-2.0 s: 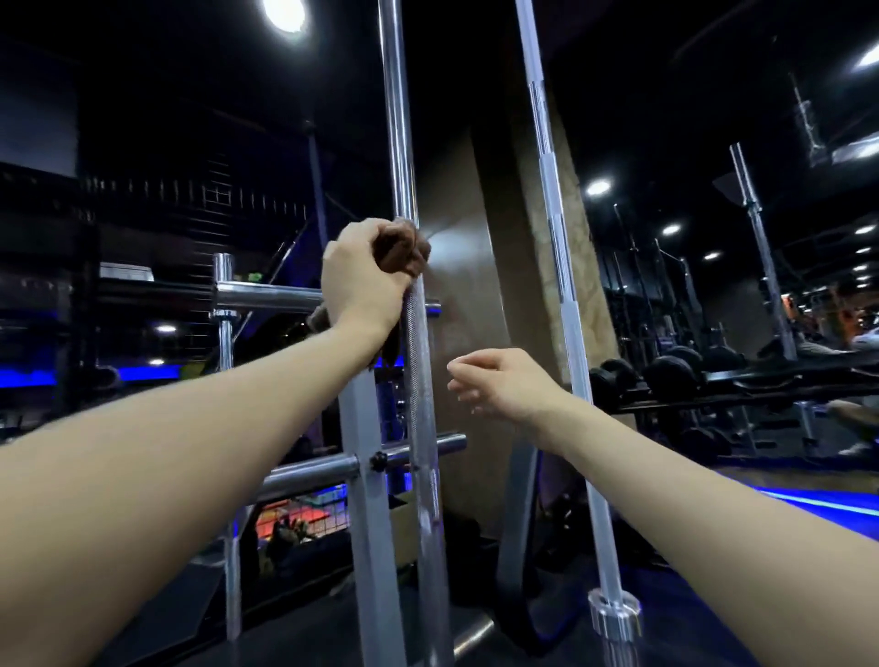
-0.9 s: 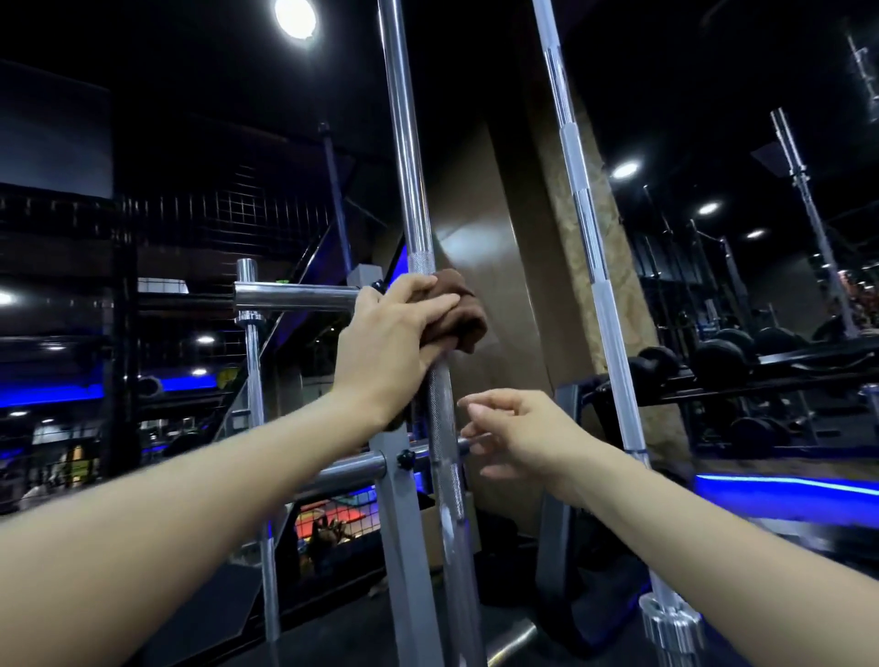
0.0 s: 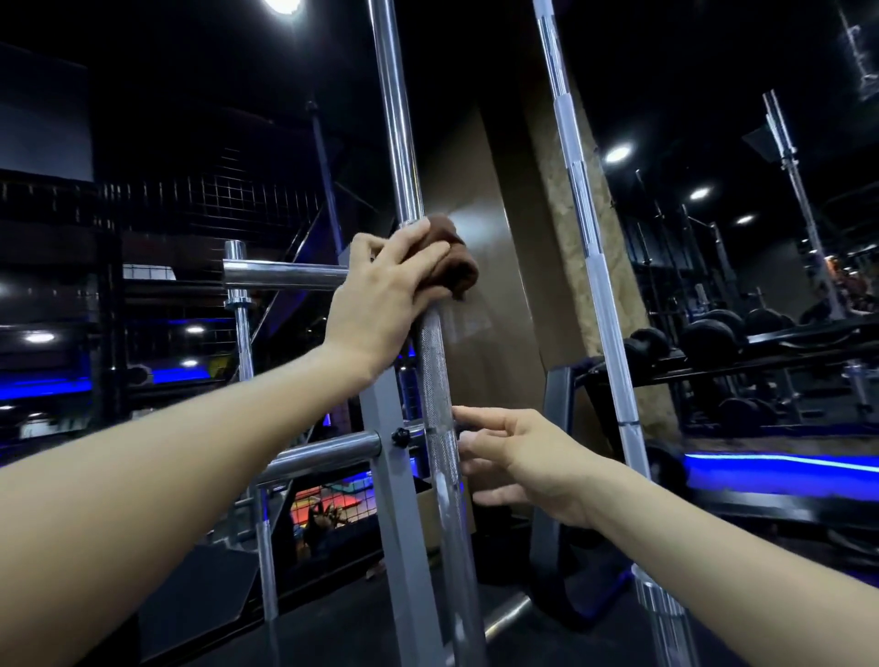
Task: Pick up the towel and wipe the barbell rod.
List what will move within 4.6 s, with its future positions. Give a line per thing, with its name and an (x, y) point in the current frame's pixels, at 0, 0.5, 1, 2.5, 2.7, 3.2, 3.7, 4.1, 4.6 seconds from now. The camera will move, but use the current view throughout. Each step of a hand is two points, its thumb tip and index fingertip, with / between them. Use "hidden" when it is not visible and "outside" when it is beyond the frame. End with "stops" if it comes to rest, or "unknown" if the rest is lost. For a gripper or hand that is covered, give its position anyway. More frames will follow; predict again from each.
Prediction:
brown towel: (449, 259) (455, 283) (442, 237) (457, 337) (455, 380) (462, 433) (452, 431) (462, 480) (467, 529)
left hand: (447, 285)/(447, 237) (466, 305)/(454, 270) (447, 239)/(446, 211) (464, 345)/(462, 318) (464, 403)/(457, 366) (468, 453)/(457, 413) (452, 449)/(434, 406) (472, 480)/(430, 427) (466, 504)/(430, 477)
right hand: (451, 434)/(435, 408) (449, 431)/(432, 414) (450, 436)/(433, 409) (458, 518)/(448, 450) (464, 532)/(448, 468) (467, 576)/(452, 502) (480, 607)/(449, 536) (476, 606)/(461, 540) (491, 643)/(447, 599)

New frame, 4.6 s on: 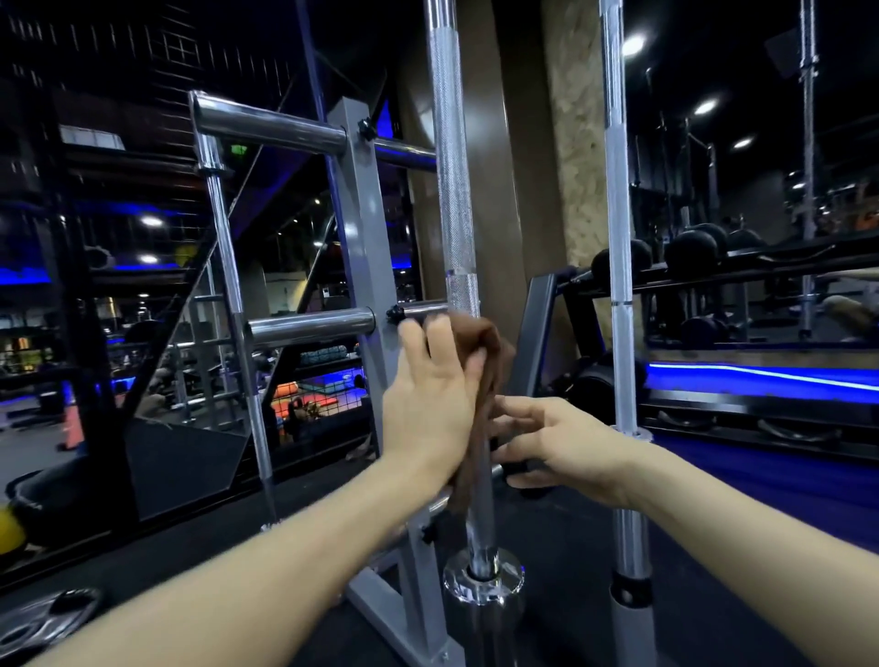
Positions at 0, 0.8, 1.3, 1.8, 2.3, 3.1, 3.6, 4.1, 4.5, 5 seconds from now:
brown towel: (482, 363) (477, 436) (476, 451) (477, 453) (479, 444) (476, 395) (473, 446) (469, 500) (459, 582) (475, 589)
left hand: (485, 339)/(447, 319) (479, 396)/(445, 365) (469, 408)/(447, 386) (470, 414)/(444, 383) (485, 420)/(444, 383) (464, 357)/(438, 333) (463, 393)/(442, 370) (455, 428)/(449, 422) (466, 497)/(454, 500) (475, 513)/(454, 517)
right hand: (496, 458)/(460, 422) (497, 479)/(474, 413) (498, 493)/(468, 423) (498, 499)/(468, 427) (502, 511)/(471, 435) (510, 548)/(475, 468) (502, 552)/(470, 472) (508, 555)/(471, 476) (508, 560)/(480, 478) (506, 577)/(467, 483)

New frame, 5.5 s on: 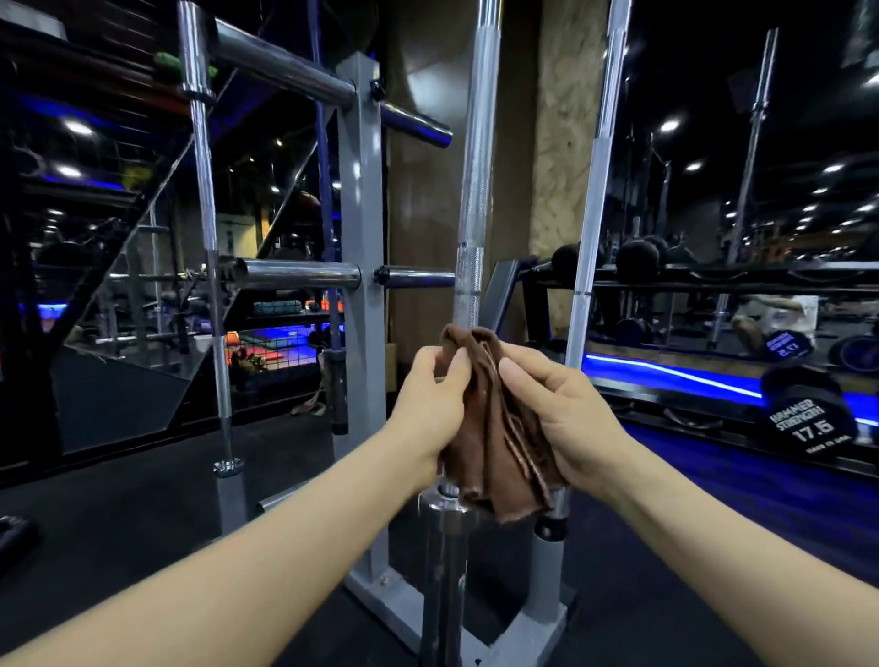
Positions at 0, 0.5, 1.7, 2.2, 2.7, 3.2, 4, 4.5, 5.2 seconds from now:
brown towel: (496, 429) (484, 373) (460, 414) (448, 435) (451, 455) (452, 451) (450, 386) (438, 396) (447, 425)
left hand: (464, 345)/(472, 351) (420, 306)/(482, 316) (423, 373)/(452, 379) (425, 372)/(450, 380) (427, 370)/(452, 374) (443, 382)/(471, 381) (427, 382)/(455, 385) stops
right hand: (490, 365)/(470, 351) (469, 328)/(457, 283) (433, 371)/(435, 343) (432, 378)/(440, 346) (432, 397)/(432, 371) (440, 405)/(438, 377) (457, 331)/(471, 298) (454, 340)/(464, 337) (444, 363)/(461, 371)

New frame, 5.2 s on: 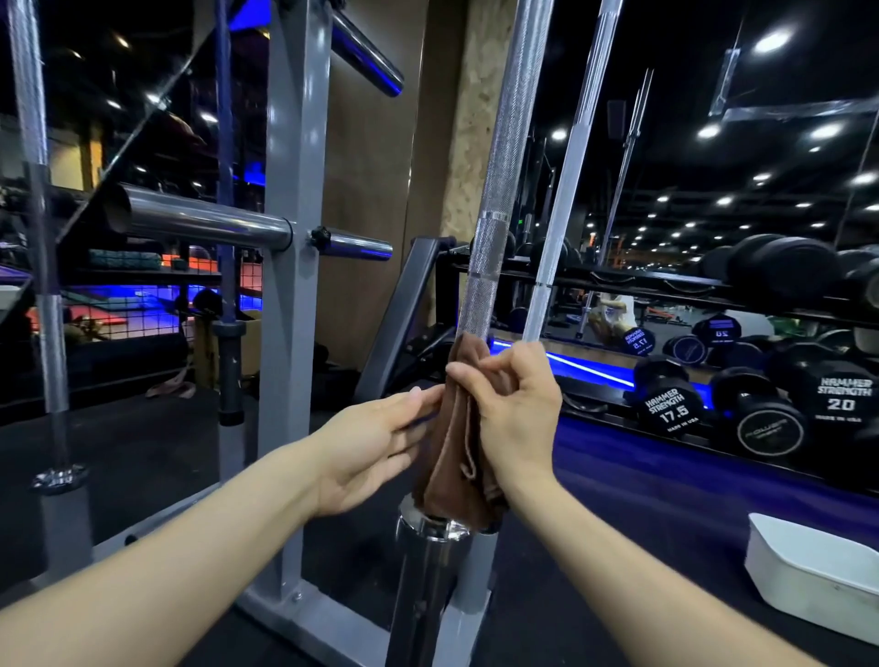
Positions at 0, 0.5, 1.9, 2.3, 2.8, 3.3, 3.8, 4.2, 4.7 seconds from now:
brown towel: (460, 440) (459, 450) (466, 539) (475, 546) (479, 523) (483, 578) (551, 606) (587, 629) outside
left hand: (424, 392)/(457, 388) (425, 394)/(457, 388) (405, 462)/(441, 459) (416, 469)/(441, 459) (421, 483)/(433, 458) (425, 484)/(434, 460) (582, 559)/(536, 554) (568, 572)/(571, 559) (592, 618)/(601, 617)
right hand: (450, 360)/(485, 375) (450, 363)/(484, 382) (441, 480)/(455, 472) (446, 492)/(463, 487) (458, 454)/(477, 451) (463, 501)/(484, 507) (562, 489)/(553, 519) (591, 587)/(550, 534) outside/(623, 649)

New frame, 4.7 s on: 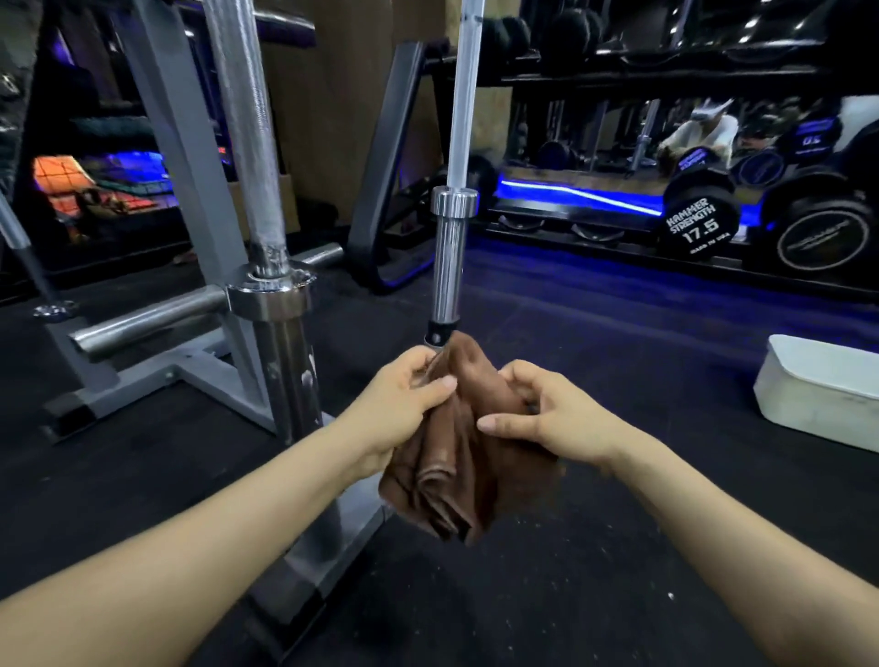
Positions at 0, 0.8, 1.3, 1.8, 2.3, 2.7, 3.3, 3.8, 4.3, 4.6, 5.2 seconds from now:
brown towel: (460, 443) (512, 456) (467, 428) (434, 326) (268, 136) (248, 134) (281, 229) (232, 213) (235, 270) (247, 222) (295, 297)
left hand: (455, 378)/(459, 374) (421, 404)/(429, 384) (476, 417)/(471, 412) (434, 301)/(433, 297) (232, 229)/(231, 198) (223, 222)/(241, 188) (234, 233)/(247, 194) (236, 243)/(254, 218) (206, 218)/(246, 208) stops
right hand: (476, 431)/(490, 407) (524, 400)/(513, 418) (480, 352)/(484, 371) (458, 260)/(455, 262) (224, 82)/(278, 34) (208, 130)/(208, 39) (264, 198)/(290, 183) (215, 148)/(258, 143) (231, 212)/(250, 198) (229, 141)/(261, 123) (268, 250)/(300, 229)

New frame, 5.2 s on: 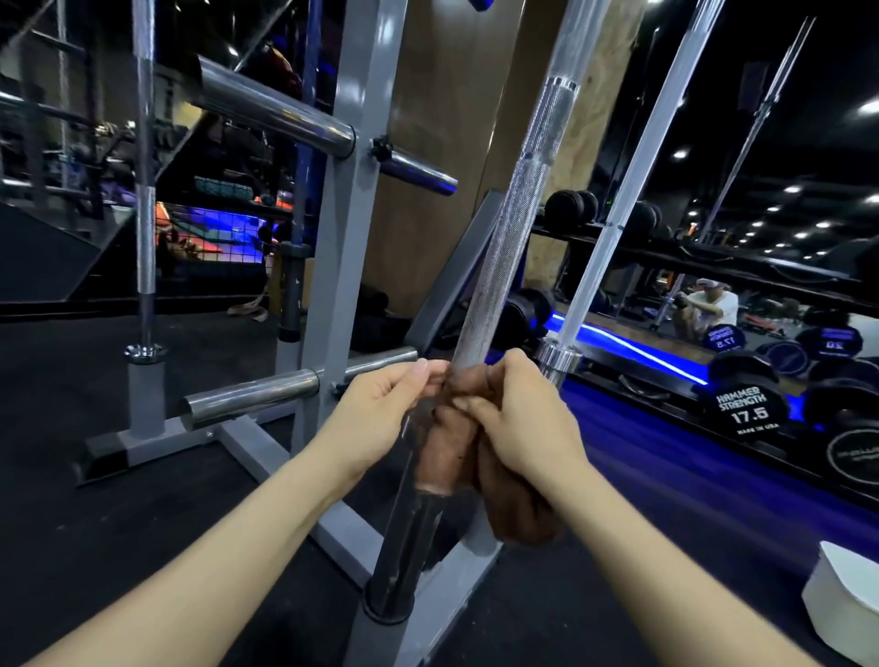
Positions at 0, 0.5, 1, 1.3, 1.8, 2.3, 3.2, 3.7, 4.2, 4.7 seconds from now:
brown towel: (472, 448) (488, 456) (481, 457) (479, 459) (485, 446) (477, 452) (494, 452) (496, 454) (492, 484) (499, 481)
left hand: (424, 363)/(456, 364) (428, 372)/(457, 373) (432, 379)/(457, 377) (432, 378)/(455, 377) (433, 376)/(455, 373) (437, 378)/(461, 386) (436, 387)/(463, 389) (438, 388)/(460, 374) (442, 433)/(428, 374) (442, 441)/(428, 386)
right hand: (457, 399)/(490, 387) (449, 396)/(467, 367) (469, 409)/(478, 396) (470, 402)/(475, 389) (450, 390)/(473, 369) (465, 398)/(477, 385) (489, 393)/(487, 374) (470, 390)/(456, 368) (480, 408)/(463, 386) (474, 417)/(464, 392)

